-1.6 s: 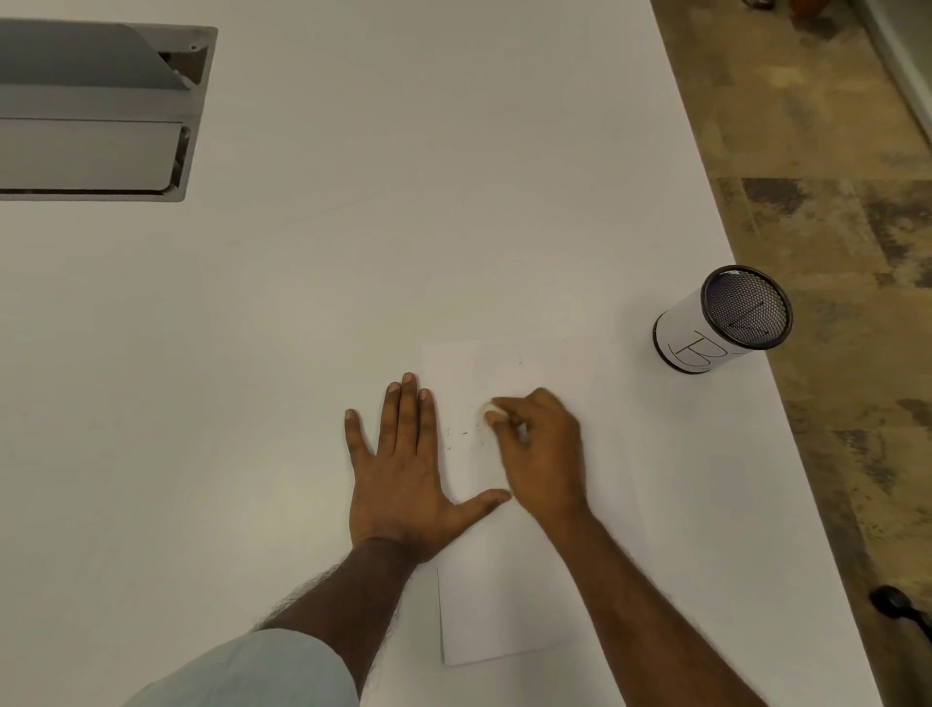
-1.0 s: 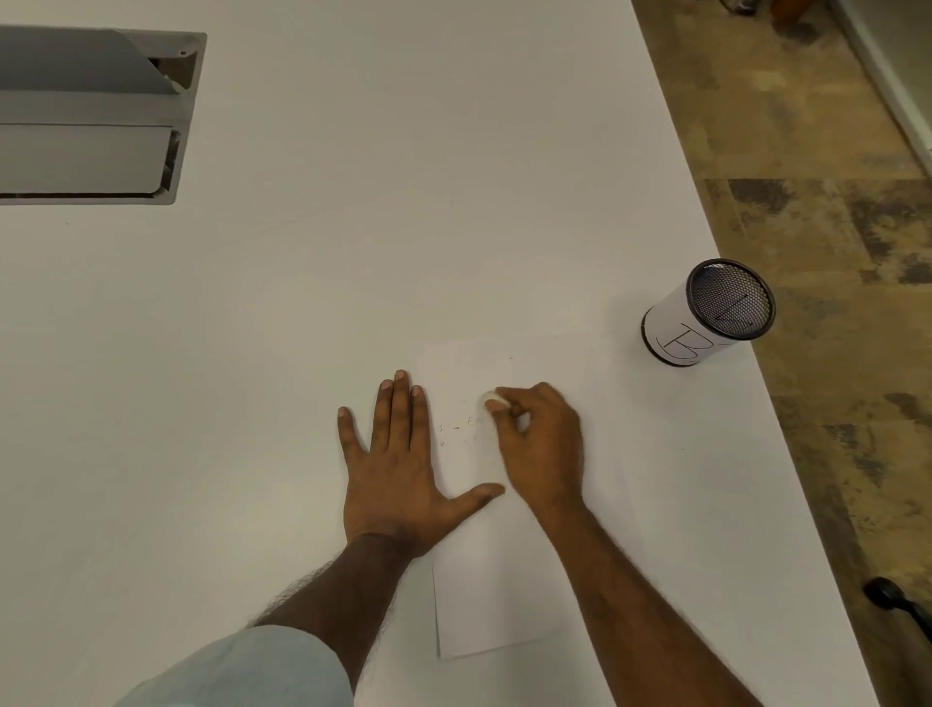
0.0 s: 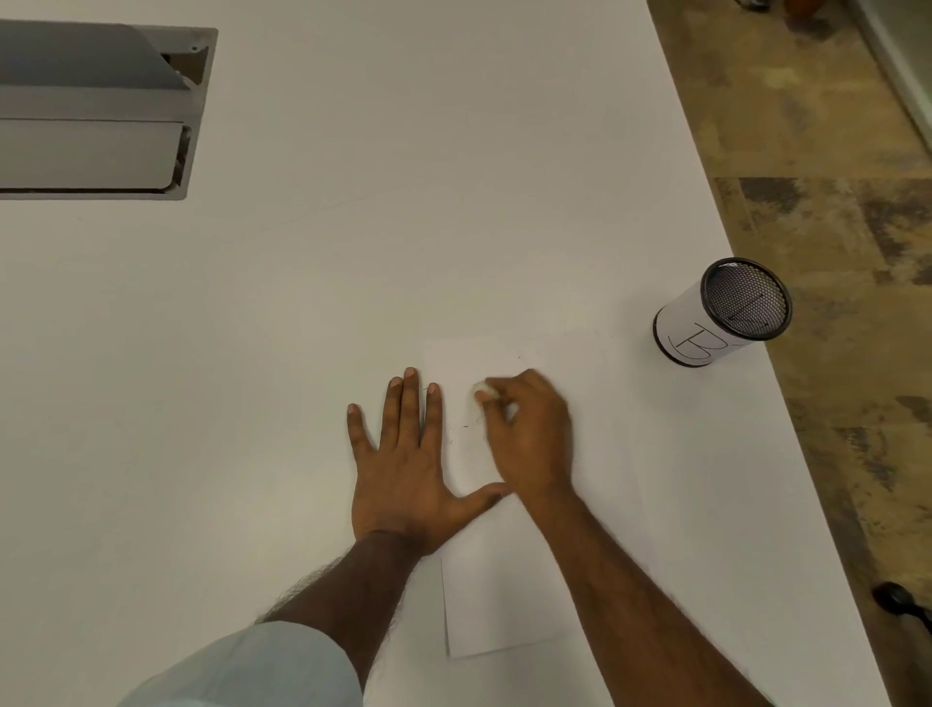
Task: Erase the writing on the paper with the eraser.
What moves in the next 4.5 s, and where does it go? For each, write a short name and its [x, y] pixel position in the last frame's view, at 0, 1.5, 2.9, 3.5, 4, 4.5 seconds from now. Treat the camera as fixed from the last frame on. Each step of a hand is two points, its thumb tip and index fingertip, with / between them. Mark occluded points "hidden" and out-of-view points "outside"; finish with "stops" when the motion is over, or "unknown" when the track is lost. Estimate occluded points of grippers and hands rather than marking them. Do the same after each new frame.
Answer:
white eraser: [485, 391] [526, 388] [469, 403] [474, 396] [469, 402] [473, 391]
right hand: [485, 387]/[484, 383] [527, 387]/[532, 379] [468, 403]/[469, 391] [474, 394]/[475, 382] [467, 399]/[468, 387] [471, 389]/[472, 377]

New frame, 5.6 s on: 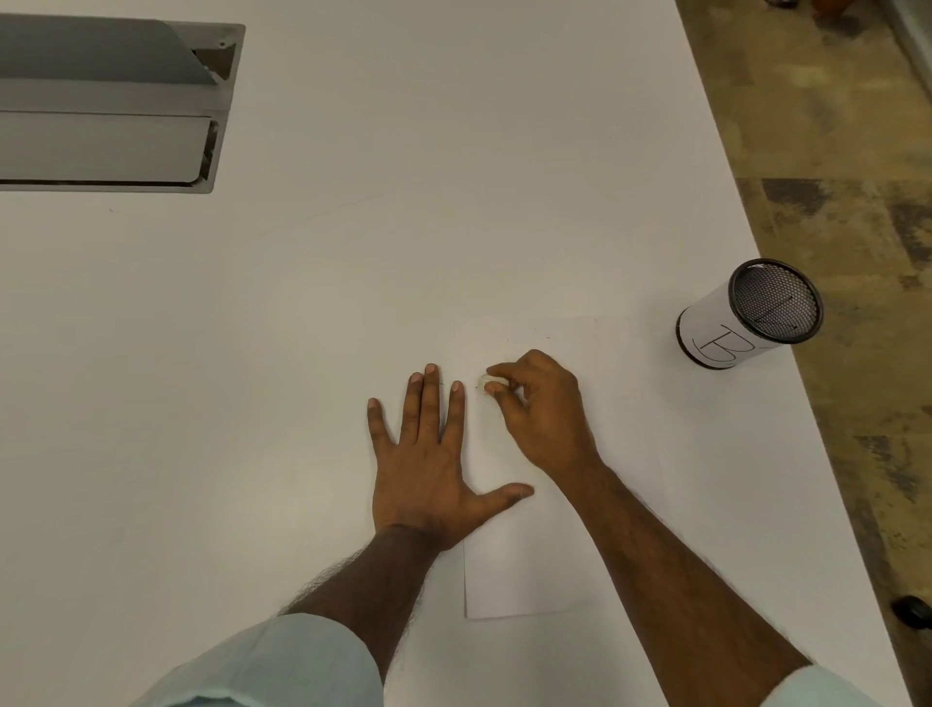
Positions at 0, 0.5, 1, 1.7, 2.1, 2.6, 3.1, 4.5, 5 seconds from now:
white eraser: [492, 382] [490, 384] [487, 413] [520, 373] [530, 380] [508, 415] [515, 402] [533, 378] [534, 403]
right hand: [491, 380]/[490, 367] [488, 382]/[488, 371] [481, 410]/[478, 397] [516, 373]/[517, 363] [529, 378]/[531, 371] [507, 412]/[506, 402] [513, 398]/[512, 388] [531, 378]/[529, 372] [533, 400]/[531, 393]

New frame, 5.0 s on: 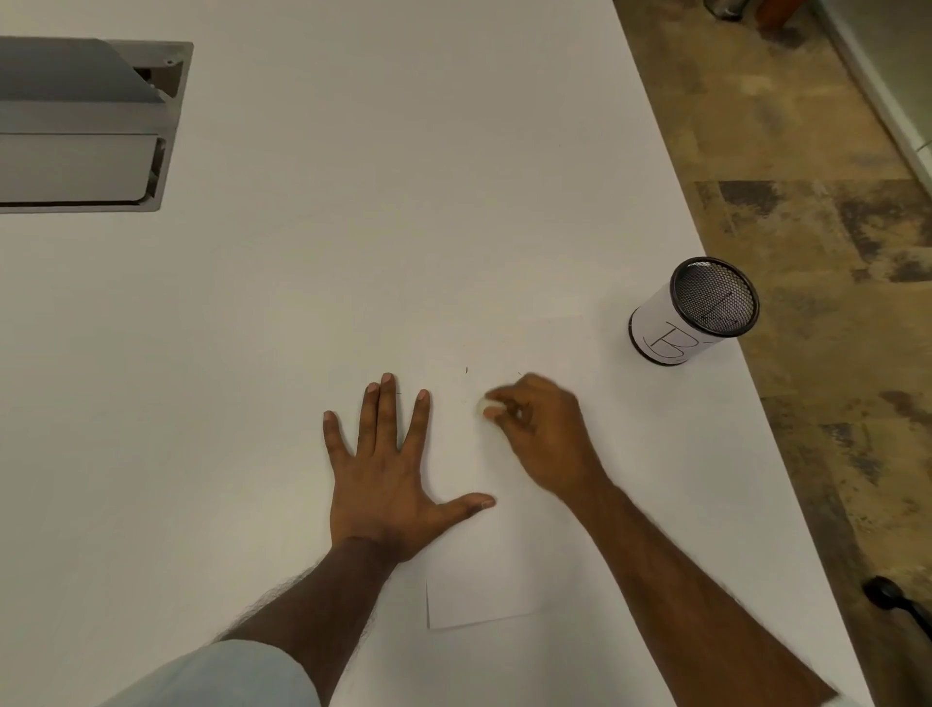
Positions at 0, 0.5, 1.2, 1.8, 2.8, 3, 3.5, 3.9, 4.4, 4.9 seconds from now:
white eraser: [491, 407] [490, 412] [496, 397] [482, 401] [476, 357] [455, 395] [495, 419] [516, 407] [496, 420] [515, 399]
right hand: [490, 404]/[488, 397] [488, 411]/[488, 404] [494, 397]/[495, 393] [480, 405]/[485, 401] [475, 357]/[480, 354] [455, 396]/[459, 389] [497, 420]/[502, 416] [515, 407]/[521, 406] [498, 422]/[497, 419] [517, 405]/[517, 402]

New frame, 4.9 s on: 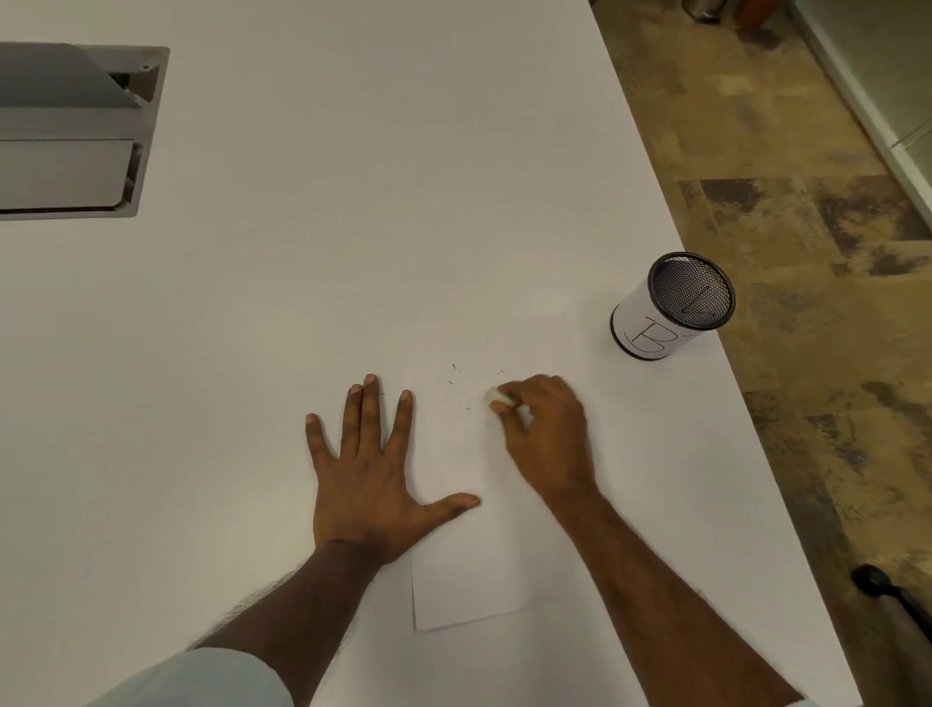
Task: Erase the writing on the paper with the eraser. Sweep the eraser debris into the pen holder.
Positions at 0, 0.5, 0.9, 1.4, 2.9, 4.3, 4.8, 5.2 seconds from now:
white eraser: [498, 396] [496, 390] [481, 405] [510, 362] [516, 320] [509, 268] [496, 279] [496, 279]
eraser crumbs: [454, 375] [454, 375] [454, 375] [454, 375] [471, 339] hidden [530, 308] [530, 308]
left hand: [474, 491]/[402, 393] [475, 488]/[404, 393] [475, 490]/[405, 395] [475, 490]/[405, 395] [474, 492]/[404, 398] [475, 490]/[415, 395] [462, 486]/[434, 449] [458, 484]/[438, 465]
right hand: [500, 402]/[500, 400] [498, 393]/[500, 393] [481, 409]/[482, 407] [514, 365]/[511, 365] [511, 321]/[508, 316] [507, 270]/[506, 268] [437, 370]/[415, 367] [439, 340]/[414, 326]

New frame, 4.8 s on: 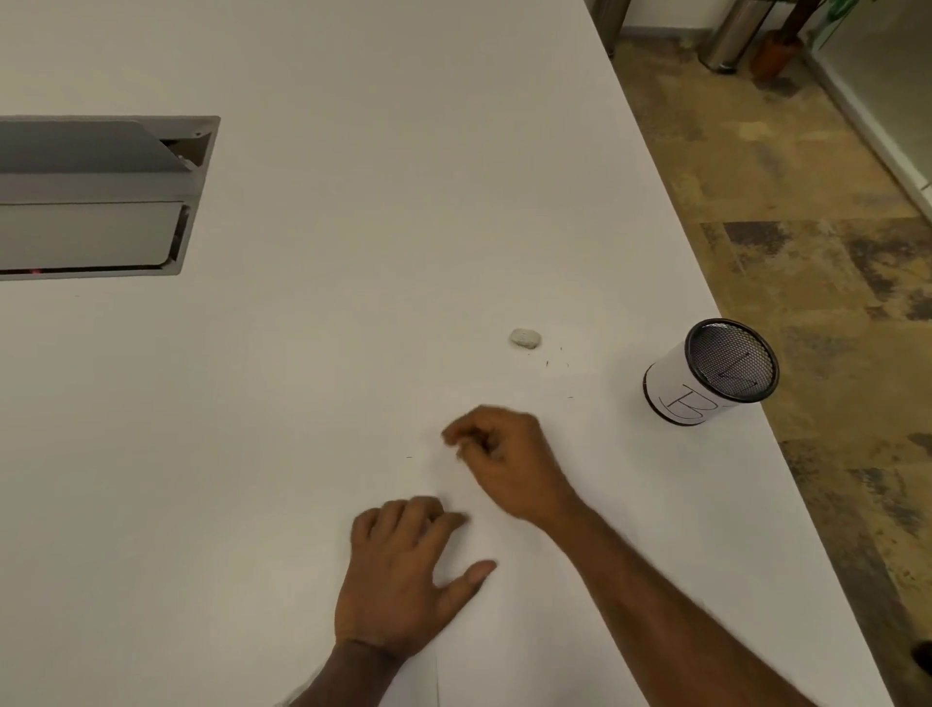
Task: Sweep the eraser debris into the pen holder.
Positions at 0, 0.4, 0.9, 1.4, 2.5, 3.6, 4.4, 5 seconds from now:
white eraser: [526, 338] [526, 338] [526, 338] [526, 338] [526, 338] [526, 338] [533, 338] [500, 420]
white sheet of paper: [532, 551] [532, 551] [532, 551] [532, 551] [532, 551] [484, 537] [458, 502] [458, 483]
eraser crumbs: [552, 361] [552, 361] [552, 361] [552, 361] [552, 361] [556, 350] [575, 359] [592, 368]
left hand: [492, 563]/[462, 519] [487, 561]/[466, 535] [488, 561]/[463, 538] [486, 563]/[462, 540] [485, 559]/[455, 542] [522, 559]/[480, 497] [494, 501]/[454, 430] [491, 500]/[456, 433]
right hand: [467, 436]/[445, 434] [469, 405]/[444, 391] [470, 433]/[489, 370] [440, 488]/[439, 420] [555, 433]/[589, 386] [529, 424]/[559, 372] [551, 354]/[530, 324] [501, 417]/[511, 393]

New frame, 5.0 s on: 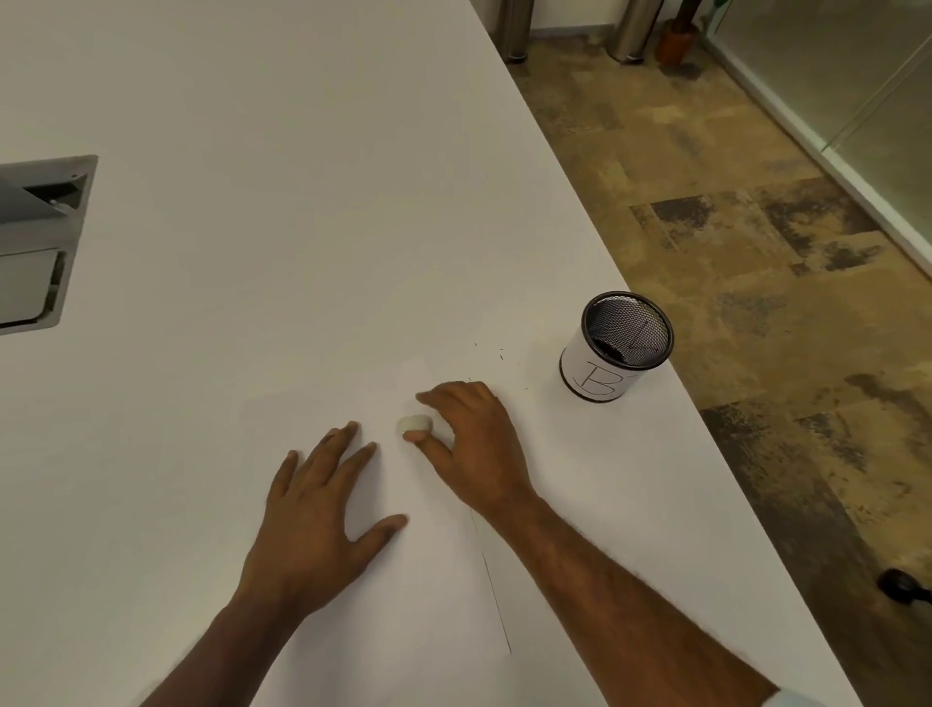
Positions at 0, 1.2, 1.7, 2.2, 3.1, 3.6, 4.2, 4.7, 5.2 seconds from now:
black mesh pen holder labeled B: [615, 347] [606, 341] [748, 339] [703, 383] [678, 394] [677, 395] [685, 389] [676, 387] [668, 371]
eraser crumbs: [497, 354] [497, 354] [540, 352] [586, 351] [619, 348] [663, 348] hidden hidden hidden
left hand: [403, 511]/[372, 447] [569, 444]/[518, 375] [584, 378]/[484, 338] [617, 366]/[533, 310] [593, 382]/[510, 335] [686, 361]/[636, 307] [742, 397]/[690, 337] [592, 393]/[500, 356] [786, 415]/[755, 351]
right hand: [413, 423]/[421, 396] [566, 357]/[639, 307] [717, 360]/[773, 306] [683, 408]/[718, 354] [656, 417]/[685, 372] [654, 414]/[685, 372] [667, 398]/[678, 364] [660, 411]/[688, 364] [684, 392]/[692, 369]

